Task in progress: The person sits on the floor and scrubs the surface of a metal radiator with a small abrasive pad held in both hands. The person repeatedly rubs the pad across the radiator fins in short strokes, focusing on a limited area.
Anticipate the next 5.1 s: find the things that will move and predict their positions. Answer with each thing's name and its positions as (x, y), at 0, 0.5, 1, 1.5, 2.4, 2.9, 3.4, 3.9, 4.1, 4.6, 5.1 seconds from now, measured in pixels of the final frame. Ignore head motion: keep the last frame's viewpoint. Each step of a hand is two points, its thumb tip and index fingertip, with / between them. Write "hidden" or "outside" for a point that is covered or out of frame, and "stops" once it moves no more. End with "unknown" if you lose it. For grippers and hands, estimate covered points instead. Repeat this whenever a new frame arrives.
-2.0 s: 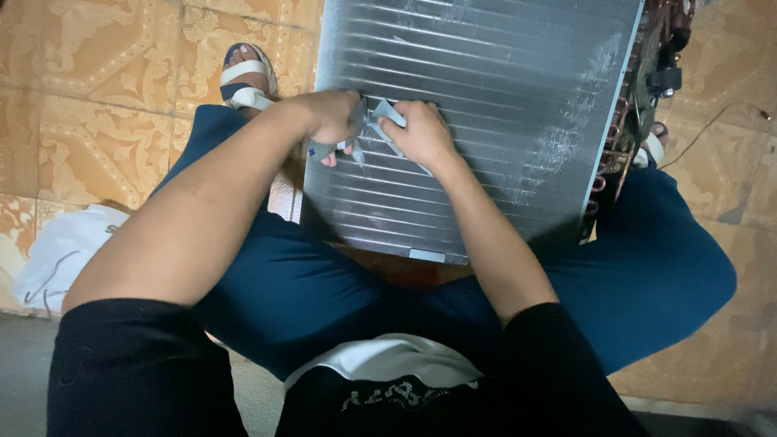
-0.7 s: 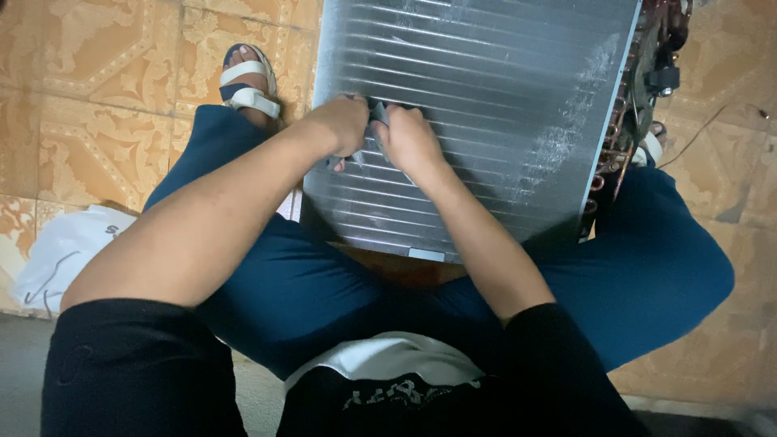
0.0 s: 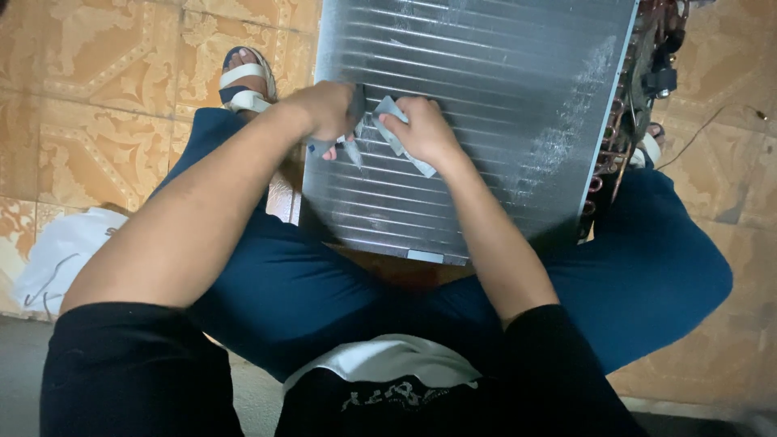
grey folded sandpaper strip: (396, 135) (391, 139) (391, 139) (387, 141) (397, 119) (392, 131) (392, 134) stops
left hand: (346, 121)/(345, 118) (351, 158)/(350, 130) (348, 144)/(349, 120) (348, 140)/(348, 120) (346, 104)/(359, 87) (345, 122)/(353, 112) (345, 123)/(352, 120) (346, 129)/(353, 122) (344, 127)/(351, 124) (351, 142)/(351, 122) (352, 124)/(353, 107)
right hand: (386, 118)/(398, 128) (380, 125)/(391, 129) (381, 124)/(388, 128) (378, 126)/(390, 129) (390, 98)/(404, 107) (385, 113)/(396, 117) (384, 117)/(393, 121) (385, 120)/(393, 121) (386, 118)/(393, 121) (387, 118)/(394, 127) (385, 123)/(393, 130)

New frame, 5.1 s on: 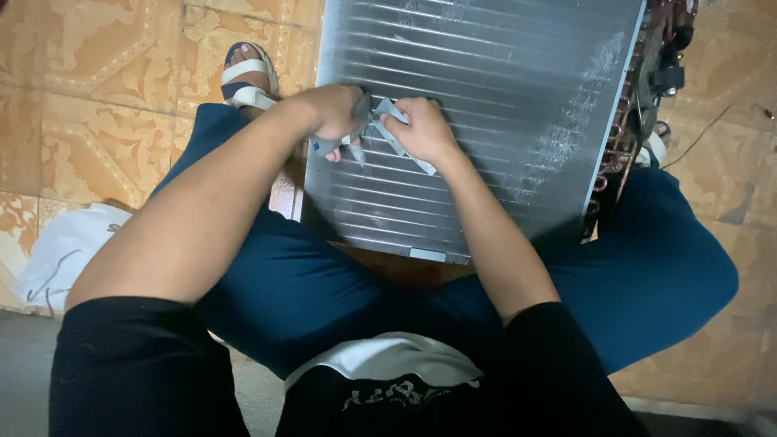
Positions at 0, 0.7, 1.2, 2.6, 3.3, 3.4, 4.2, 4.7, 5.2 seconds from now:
grey crumpled sandpaper piece: (357, 126) (356, 127) (358, 128) (359, 130) (358, 129) (357, 129) (349, 107) (342, 120) (345, 131)
grey folded sandpaper strip: (396, 136) (395, 135) (393, 136) (395, 137) (394, 136) (394, 136) (400, 112) (389, 136) (391, 148)
left hand: (354, 122)/(354, 105) (353, 136)/(354, 123) (354, 151)/(356, 125) (357, 144)/(352, 137) (355, 147)/(350, 133) (354, 150)/(350, 135) (347, 92)/(357, 58) (327, 124)/(333, 128) (337, 134)/(342, 139)
right hand: (387, 121)/(394, 129) (387, 119)/(394, 128) (387, 120)/(397, 130) (387, 121)/(395, 128) (387, 119)/(394, 128) (389, 119)/(394, 127) (397, 88)/(403, 94) (378, 117)/(394, 121) (377, 129)/(393, 139)

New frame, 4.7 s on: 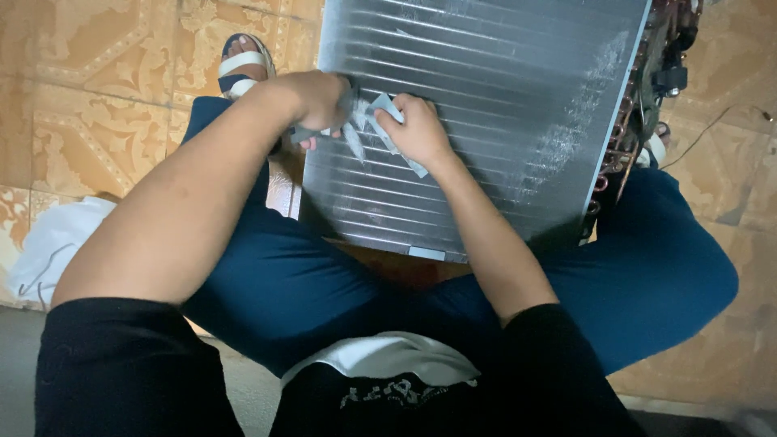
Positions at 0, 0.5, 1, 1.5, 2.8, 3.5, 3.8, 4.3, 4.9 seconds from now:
grey crumpled sandpaper piece: (342, 118) (346, 128) (346, 131) (349, 127) stops
left hand: (327, 121)/(334, 125) (338, 131)/(342, 136) (341, 128)/(346, 110) (345, 127)/(349, 116) (348, 147)/(342, 145) (347, 144)/(342, 148) stops
right hand: (379, 114)/(395, 118) (378, 127)/(394, 137) stops

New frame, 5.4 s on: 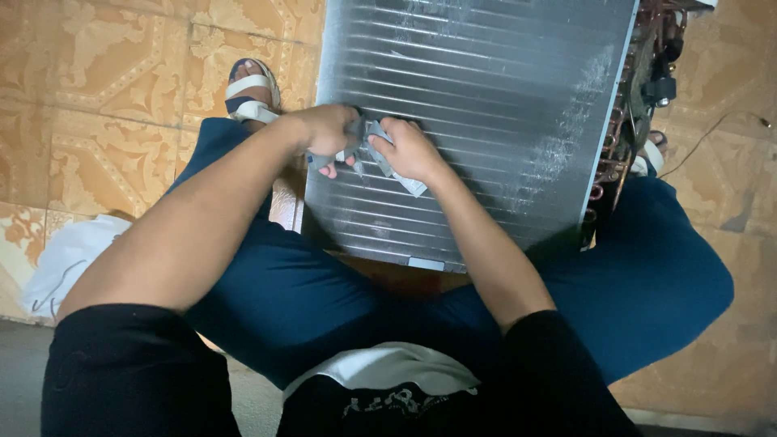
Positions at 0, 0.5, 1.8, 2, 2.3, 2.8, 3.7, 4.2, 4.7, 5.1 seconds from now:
grey folded sandpaper strip: (387, 160) (396, 146) (392, 154) stops
left hand: (351, 140)/(354, 126) (342, 126)/(350, 120) (341, 138)/(349, 119) (343, 141)/(352, 118) (342, 144)/(352, 126) (344, 146)/(346, 148) (349, 146)/(349, 153) (351, 146)/(351, 139) (351, 143)/(347, 154) (349, 140)/(350, 142)
right hand: (374, 141)/(385, 147) (384, 119)/(393, 131) (377, 140)/(396, 150) stops

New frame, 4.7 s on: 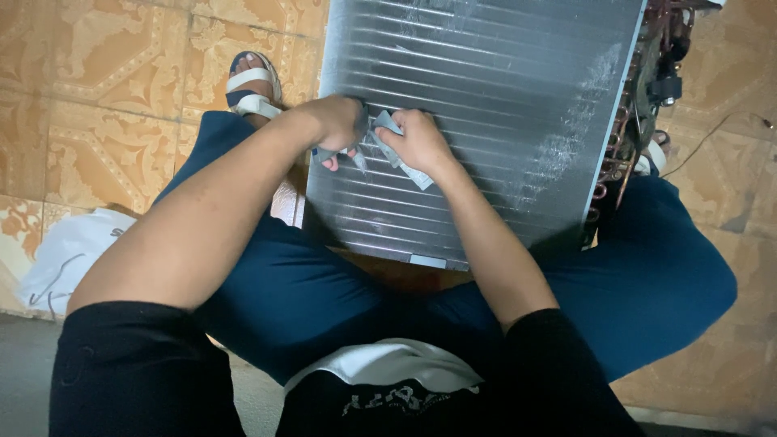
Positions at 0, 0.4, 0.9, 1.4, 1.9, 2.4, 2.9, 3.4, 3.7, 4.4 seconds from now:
left hand: (353, 138)/(349, 150) (351, 135)/(352, 137) (351, 138)/(352, 127) (354, 141)/(353, 141) (351, 140)/(352, 144) (351, 141)/(351, 144) (353, 141)/(351, 152) (349, 139)/(352, 136) (351, 141)/(353, 141) (353, 136)/(355, 133)

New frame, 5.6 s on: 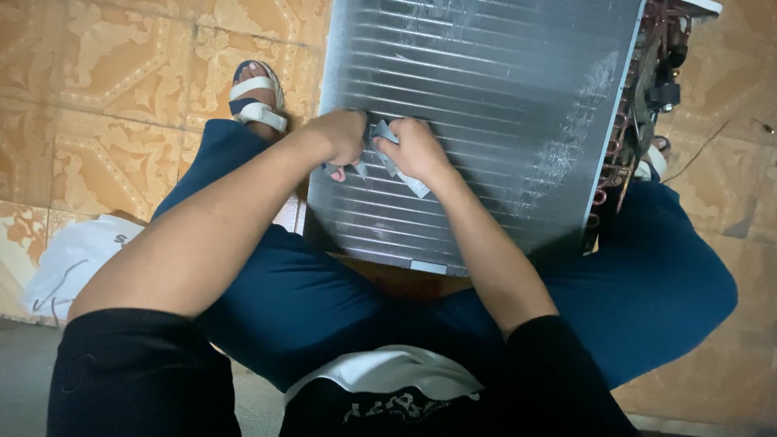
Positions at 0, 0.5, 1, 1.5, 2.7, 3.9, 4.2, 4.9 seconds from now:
grey crumpled sandpaper piece: (362, 153) (359, 139) (357, 143) (356, 141) (357, 133) (356, 141) stops
grey folded sandpaper strip: (391, 160) (399, 151) (396, 155) (395, 156) (400, 147) (394, 153) stops
left hand: (359, 155)/(350, 165) (358, 134)/(353, 153) (350, 145)/(349, 151) (351, 141)/(354, 136) (359, 130)/(362, 101) (351, 143)/(354, 128) (350, 143)/(354, 128) (352, 145)/(356, 141)

